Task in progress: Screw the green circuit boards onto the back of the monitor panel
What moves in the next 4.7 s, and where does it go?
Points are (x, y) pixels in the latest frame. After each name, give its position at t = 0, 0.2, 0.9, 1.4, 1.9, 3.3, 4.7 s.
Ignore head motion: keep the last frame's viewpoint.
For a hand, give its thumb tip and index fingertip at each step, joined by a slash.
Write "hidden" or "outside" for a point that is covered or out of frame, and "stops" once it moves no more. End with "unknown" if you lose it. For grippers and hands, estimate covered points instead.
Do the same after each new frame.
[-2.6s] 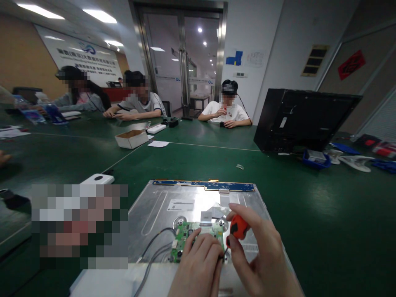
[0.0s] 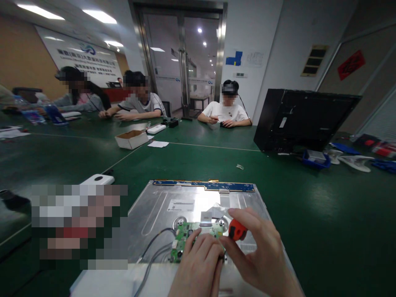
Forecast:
right hand: (229, 235)/(228, 215) (234, 238)/(229, 210) (235, 238)/(228, 212) (227, 237)/(228, 217) (233, 233)/(227, 210) (233, 235)/(233, 216) (235, 237)/(238, 217)

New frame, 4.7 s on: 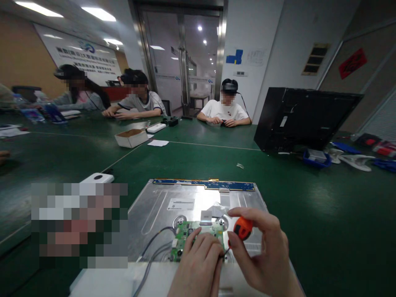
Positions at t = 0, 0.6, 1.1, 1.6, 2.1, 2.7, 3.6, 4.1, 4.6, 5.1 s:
orange and black screwdriver: (239, 232) (237, 229) (236, 230) (237, 230) (231, 229) (236, 230) (236, 231) (233, 227) (230, 227) (238, 229)
right hand: (235, 236)/(238, 217) (235, 234)/(233, 212) (234, 235)/(233, 216) (231, 235)/(234, 214) (235, 233)/(226, 213) (233, 233)/(233, 214) (233, 232)/(230, 215) (236, 232)/(232, 209) (237, 229)/(227, 209) (233, 234)/(238, 214)

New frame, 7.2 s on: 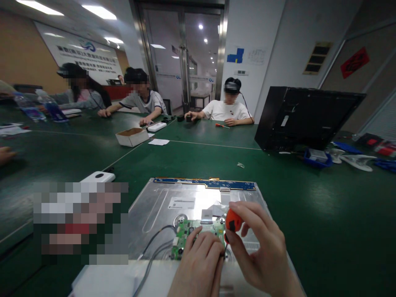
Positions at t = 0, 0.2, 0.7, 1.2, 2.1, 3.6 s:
right hand: (235, 232)/(229, 209) (233, 233)/(231, 207) (236, 231)/(228, 211) (233, 231)/(237, 212) (234, 231)/(233, 213) (237, 231)/(229, 208)

